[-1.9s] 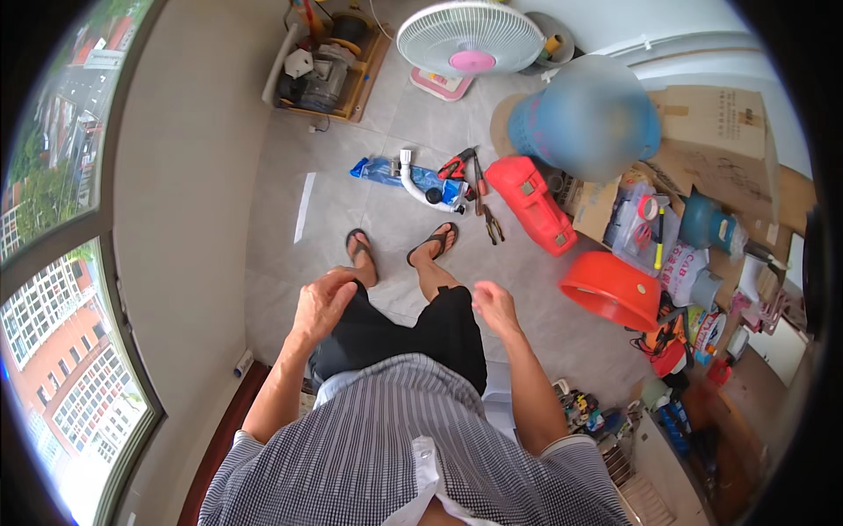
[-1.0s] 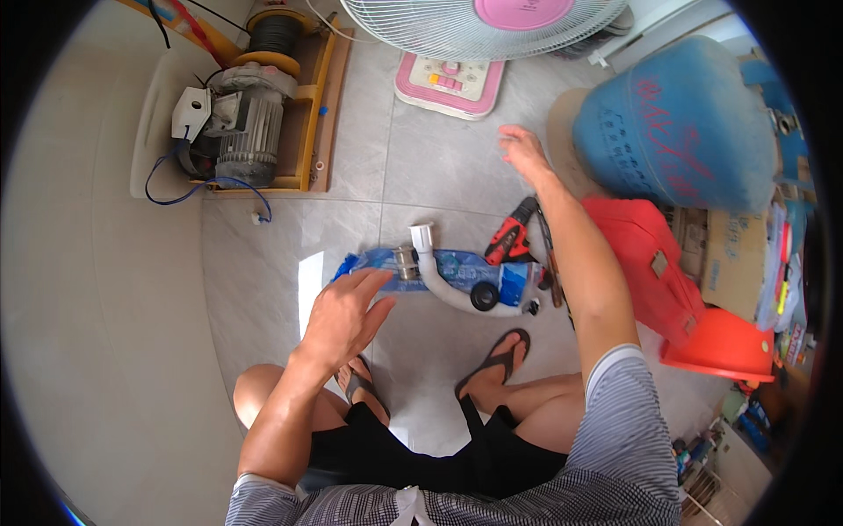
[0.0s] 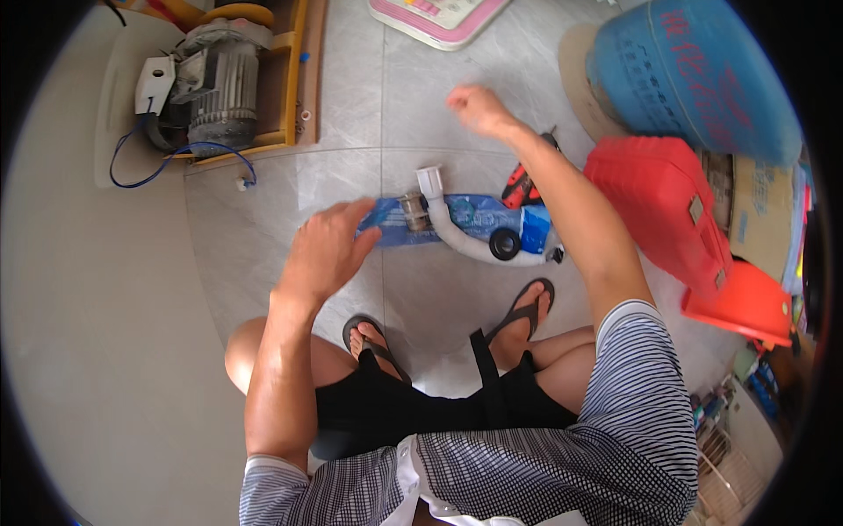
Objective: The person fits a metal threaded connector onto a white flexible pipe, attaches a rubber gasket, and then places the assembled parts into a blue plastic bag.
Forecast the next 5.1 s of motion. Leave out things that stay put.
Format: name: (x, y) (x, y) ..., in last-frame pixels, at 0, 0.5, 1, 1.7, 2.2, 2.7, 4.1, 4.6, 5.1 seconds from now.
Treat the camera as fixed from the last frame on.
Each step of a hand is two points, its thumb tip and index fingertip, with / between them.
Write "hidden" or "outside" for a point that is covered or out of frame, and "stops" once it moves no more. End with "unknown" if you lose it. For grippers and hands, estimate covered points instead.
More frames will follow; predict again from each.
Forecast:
metal threaded drain connector: (415, 212) (415, 212) (403, 204) (441, 195) (455, 215) (451, 199) (442, 204) (449, 215) (439, 205)
metal flange ring: hidden hidden hidden (453, 178) (484, 221) (479, 205) hidden (471, 224) (461, 221)
teal rubber washer: hidden hidden (504, 210) (439, 262) stops
left hand: (374, 234)/(371, 205) (415, 173)/(415, 154) (420, 211)/(399, 226) (443, 216)/(438, 207) (455, 238)/(448, 203) (427, 168)/(428, 179) (430, 169)/(429, 192) (435, 188)/(446, 212) (426, 173)/(417, 182)
right hand: (455, 109)/(447, 103) (469, 219)/(467, 205) (494, 224)/(510, 197) (464, 236)/(466, 233) (477, 228)/(478, 209) (469, 223)/(471, 190) (469, 184)/(473, 197) (466, 220)/(478, 190) (458, 200)/(444, 213)

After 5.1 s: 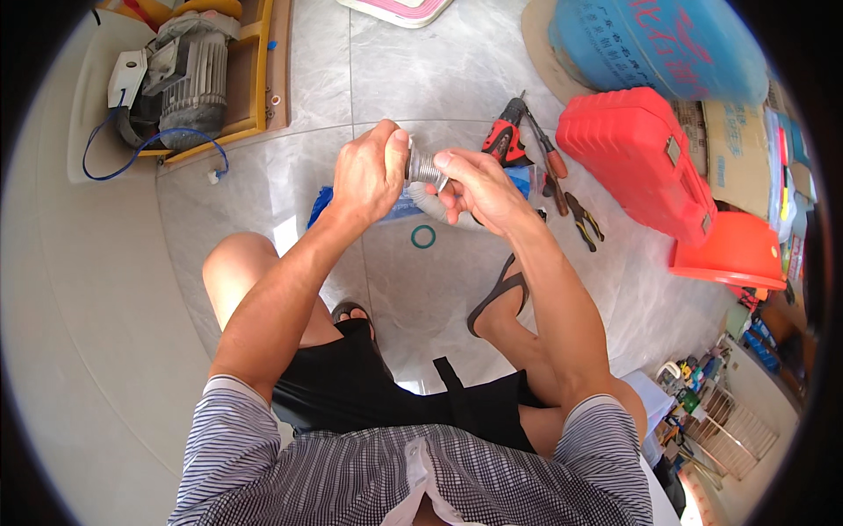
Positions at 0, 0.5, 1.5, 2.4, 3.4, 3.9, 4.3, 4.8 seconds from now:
metal threaded drain connector: (419, 166) (430, 180) (432, 188) (433, 187) (424, 185) (425, 190) (414, 181) (387, 145)
metal flange ring: (443, 176) (455, 178) (460, 189) (453, 197) (446, 186) (448, 189) (436, 186) (457, 208)
left hand: (404, 128)/(395, 143) (416, 158)/(409, 166) (414, 150)/(408, 164) (415, 155)/(408, 159) (397, 156)/(389, 174) (402, 163)/(393, 179) (393, 149)/(388, 157) (362, 118)/(361, 132)
right hand: (438, 153)/(424, 172) (445, 198)/(445, 173) (436, 200)/(430, 182) (444, 184)/(427, 193) (427, 208)/(434, 165) (433, 211)/(431, 176) (420, 190)/(415, 174) (452, 188)/(442, 189)

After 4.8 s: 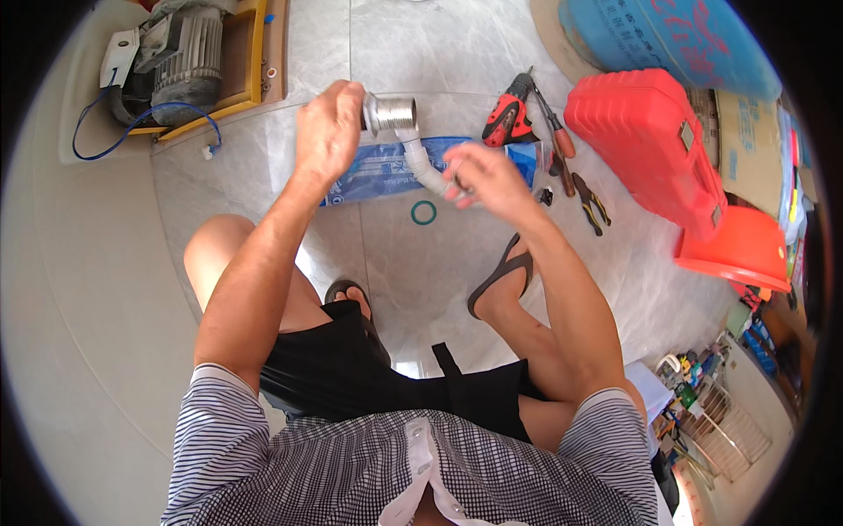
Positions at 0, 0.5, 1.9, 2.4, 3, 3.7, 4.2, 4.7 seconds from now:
metal threaded drain connector: (386, 113) (364, 104) (397, 142) (405, 148) (408, 152) (397, 141) (401, 148) (404, 148)
metal flange ring: (460, 183) hidden (445, 230) (445, 230) (445, 230) (441, 160) (430, 145) (439, 159)
teal rubber washer: (423, 212) (423, 212) (413, 136) (420, 146) (401, 154) (391, 145) (388, 151) (392, 151)
left hand: (359, 84)/(359, 101) (330, 84)/(351, 97) (387, 113)/(394, 142) (398, 118)/(410, 128) (397, 120)/(407, 134) (380, 114)/(387, 134) (373, 118)/(374, 146) (378, 115)/(376, 140)
right hand: (455, 161)/(444, 163) (442, 219)/(438, 209) (435, 129)/(428, 122) (445, 136)/(430, 140) (442, 143)/(428, 150) (436, 178)/(439, 155) (433, 166)/(428, 124) (441, 173)/(438, 131)

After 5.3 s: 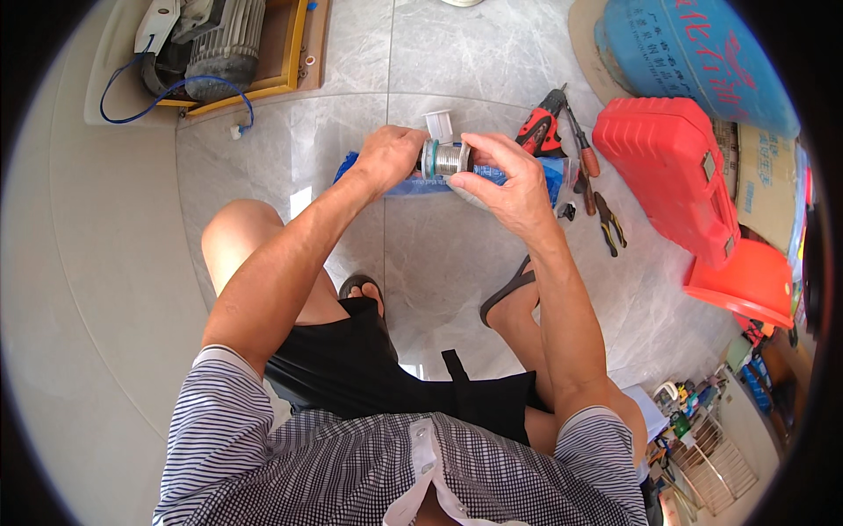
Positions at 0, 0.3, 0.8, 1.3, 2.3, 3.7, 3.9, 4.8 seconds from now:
metal threaded drain connector: (441, 159) (444, 156) (441, 146) (432, 151) (439, 161) (437, 172) (434, 174) (435, 157)
metal flange ring: (465, 158) (468, 157) (482, 130) (453, 148) (462, 157) (464, 166) (459, 166) (457, 157)
teal rubber washer: (432, 159) (433, 156) (432, 148) (422, 152) (430, 163) (427, 173) (424, 177) (424, 156)
left hand: (426, 130)/(426, 153) (428, 135)/(433, 160) (420, 130)/(435, 147) (414, 129)/(418, 155) (416, 141)/(422, 172) (434, 153)/(446, 171) (440, 157)/(449, 176) (414, 130)/(414, 147)
right hand: (455, 181)/(464, 141) (460, 178)/(467, 134) (495, 136)/(492, 133) (452, 169)/(456, 168) (446, 169)/(465, 129) (472, 148)/(455, 126) (445, 181)/(433, 139) (446, 182)/(460, 138)

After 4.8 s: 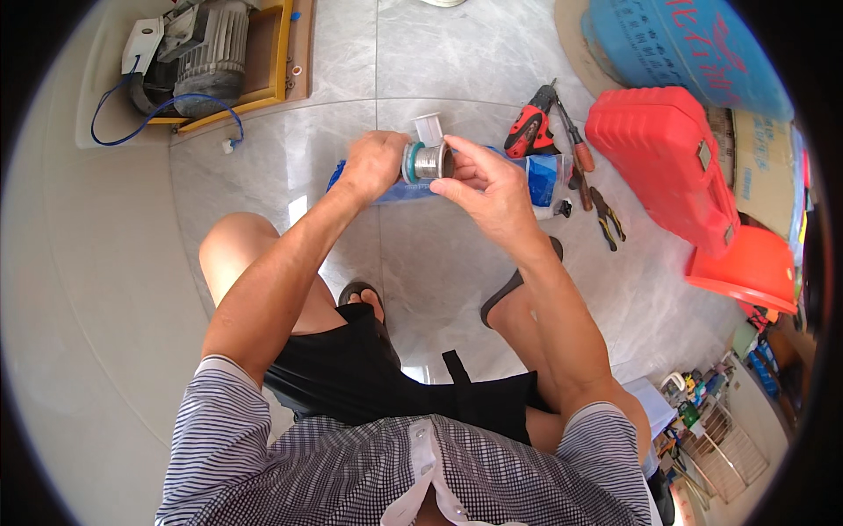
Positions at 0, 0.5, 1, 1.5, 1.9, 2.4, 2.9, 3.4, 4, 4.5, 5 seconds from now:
metal threaded drain connector: (423, 162) (417, 159) (420, 166) (412, 155) (416, 166) (422, 163) (420, 168) (427, 162) (426, 153) (409, 159) (399, 163)
metal flange ring: (444, 162) (438, 160) (439, 169) (433, 140) (438, 164) (446, 153) (443, 163) (445, 161) (443, 146) (434, 150) (424, 161)
teal rubber washer: (412, 162) (408, 158) (412, 165) (405, 161) (409, 168) (415, 167) (410, 171) (415, 164) (414, 159) (390, 164) (379, 164)
left hand: (400, 137)/(402, 153) (393, 125)/(392, 141) (393, 138)/(386, 151) (401, 146)/(425, 153) (400, 145)/(412, 172) (416, 145)/(438, 158) (411, 149)/(427, 163) (401, 139)/(404, 156) (412, 136)/(433, 149) (387, 143)/(403, 155) (371, 140)/(381, 158)
right hand: (434, 188)/(446, 141) (430, 185)/(441, 139) (424, 180)/(429, 152) (438, 159)/(429, 126) (433, 181)/(434, 139) (440, 169)/(438, 133) (435, 182)/(431, 142) (432, 183)/(433, 147) (464, 149)/(448, 128) (439, 165)/(435, 132) (417, 180)/(423, 148)

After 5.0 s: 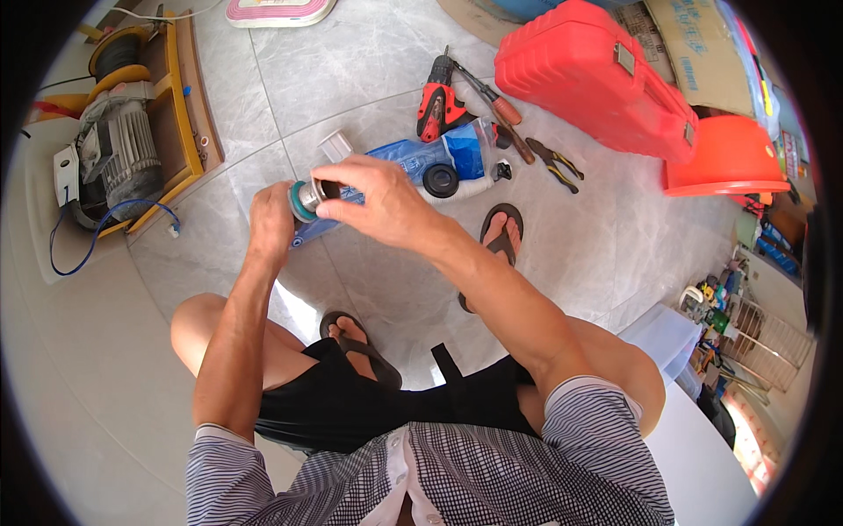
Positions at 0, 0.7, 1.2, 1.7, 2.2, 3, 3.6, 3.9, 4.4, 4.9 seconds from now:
metal threaded drain connector: (308, 197) (319, 180) (373, 228) (389, 231) stops
metal flange ring: (324, 189) (335, 173) (377, 205) (405, 227) stops
teal rubber washer: (299, 201) (309, 183) (377, 229) (389, 232) stops
black rubber gasket: (440, 180) (440, 180) (440, 180) (438, 181) (445, 216) (455, 269) stops
white flexible pipe: (469, 189) (469, 189) (469, 189) (469, 189) (385, 202) (564, 163) (603, 191) (590, 196) (578, 171) (517, 205)
blue plastic bag: (406, 159) (406, 159) (406, 159) (356, 191) (362, 179) (349, 177) (349, 177) (336, 183) (296, 169) (274, 200)
left hand: (287, 181)/(304, 193) (287, 164)/(296, 173) (317, 191)/(310, 205) (267, 213)/(267, 215) (263, 213)/(263, 206) (384, 189)/(387, 180) (454, 222)/(455, 218) (459, 189)/(459, 184) (371, 169)/(372, 156) (375, 213)/(362, 201)
right hand: (328, 208)/(324, 176) (333, 187)/(332, 163) (388, 232)/(388, 218) (437, 177)/(441, 168) (419, 206)/(414, 186) (554, 163)/(542, 147) (586, 196)/(579, 188) (577, 205)/(570, 199) (574, 196)/(548, 176) (532, 213)/(514, 199)

